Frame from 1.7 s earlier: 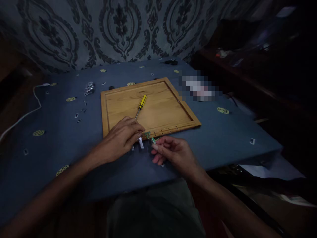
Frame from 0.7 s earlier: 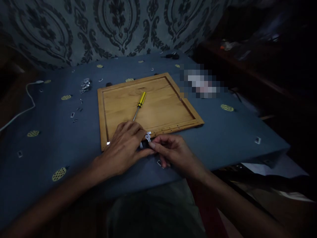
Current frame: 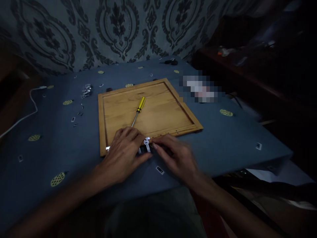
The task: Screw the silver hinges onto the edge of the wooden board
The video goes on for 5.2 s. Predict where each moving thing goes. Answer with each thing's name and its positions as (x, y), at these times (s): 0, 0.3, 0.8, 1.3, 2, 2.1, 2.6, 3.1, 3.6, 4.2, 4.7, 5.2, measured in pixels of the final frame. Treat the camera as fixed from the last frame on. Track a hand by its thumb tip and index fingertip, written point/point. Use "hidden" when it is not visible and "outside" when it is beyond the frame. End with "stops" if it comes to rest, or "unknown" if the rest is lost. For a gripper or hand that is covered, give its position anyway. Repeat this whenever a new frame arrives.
right hand: (154, 144)/(149, 144) (154, 146)/(146, 139) (153, 146)/(146, 141) (152, 147)/(145, 140) (153, 147)/(145, 141) (155, 146)/(146, 139) (154, 147)/(147, 146) (154, 151)/(149, 148) (155, 150)/(152, 157) (156, 150)/(150, 143) (156, 149)/(149, 147) (156, 150)/(148, 147)

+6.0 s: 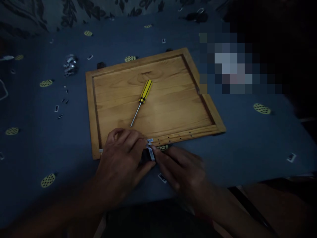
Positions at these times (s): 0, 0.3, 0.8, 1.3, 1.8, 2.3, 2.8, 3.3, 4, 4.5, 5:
left hand: (150, 156)/(147, 148) (152, 155)/(148, 147) (153, 154)/(148, 147) (152, 156)/(148, 148) (151, 156)/(147, 147) (151, 156)/(147, 146) (152, 157)/(148, 149) (152, 156)/(148, 151) (152, 157)/(146, 147) (155, 155)/(148, 139) (151, 157)/(145, 149)
right hand: (159, 158)/(150, 151) (160, 158)/(151, 152) (159, 158)/(151, 154) (159, 157)/(150, 152) (159, 157)/(150, 150) (158, 157)/(149, 150) (159, 157)/(149, 153) (160, 158)/(150, 152) (169, 147)/(159, 144) (71, 115)/(72, 118) (69, 95)/(71, 87)

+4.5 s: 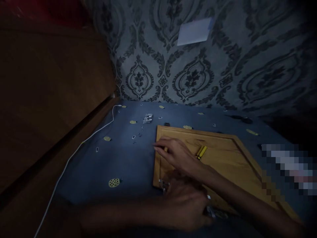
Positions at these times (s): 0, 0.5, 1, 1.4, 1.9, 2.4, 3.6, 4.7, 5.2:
small screw: hidden hidden hidden hidden (209, 175) (209, 198) (206, 198) stops
left hand: (213, 221)/(202, 198) (209, 218)/(200, 206) (202, 216)/(200, 208) (219, 224)/(201, 205) (210, 220)/(203, 202) (210, 217)/(204, 203) (208, 218)/(202, 200) (207, 219)/(200, 202) (207, 220)/(200, 203)
right hand: (155, 147)/(151, 148) (140, 131)/(142, 127) unknown

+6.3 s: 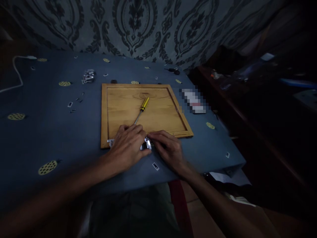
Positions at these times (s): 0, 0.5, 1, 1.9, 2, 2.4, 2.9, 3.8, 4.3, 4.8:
yellow-handled screwdriver: (142, 108) (142, 108) (142, 108) (175, 107) (173, 114) (165, 116) (163, 118) (162, 124) stops
right hand: (153, 139)/(145, 137) (154, 139)/(145, 136) (153, 121)/(150, 118) (174, 100)/(174, 96) (173, 107)/(172, 103) (165, 112)/(164, 109) (162, 114)/(161, 109) (154, 123)/(159, 124) (150, 129)/(156, 127) (153, 130)/(152, 125)

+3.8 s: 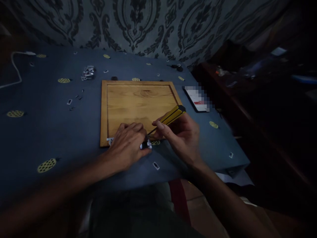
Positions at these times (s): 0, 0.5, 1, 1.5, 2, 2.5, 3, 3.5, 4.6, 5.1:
yellow-handled screwdriver: (162, 123) (162, 126) (163, 124) (163, 124) (164, 123) (167, 123) (164, 128) stops
right hand: (154, 122)/(159, 122) (151, 127)/(156, 126) (153, 129)/(153, 123) (159, 124)/(153, 118) (161, 125)/(155, 117) (158, 128)/(154, 119) (155, 130)/(157, 124) (157, 129)/(160, 125) (159, 129)/(160, 123) (160, 128)/(162, 122)

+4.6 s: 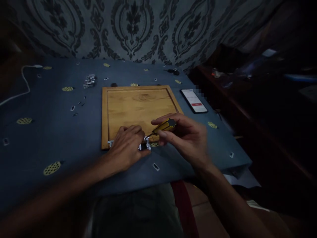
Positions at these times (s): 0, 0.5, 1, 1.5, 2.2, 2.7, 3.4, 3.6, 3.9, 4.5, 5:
yellow-handled screwdriver: (159, 130) (159, 129) (158, 128) (158, 128) (169, 123) (159, 127) (158, 127) stops
right hand: (155, 130)/(157, 124) (156, 128)/(158, 124) (155, 127)/(161, 121) (156, 127)/(159, 120) (172, 115)/(176, 114) (161, 120)/(165, 119) (150, 127)/(162, 125) (152, 126)/(158, 121) (150, 125)/(158, 123) (151, 127)/(153, 119) (152, 127)/(152, 117)

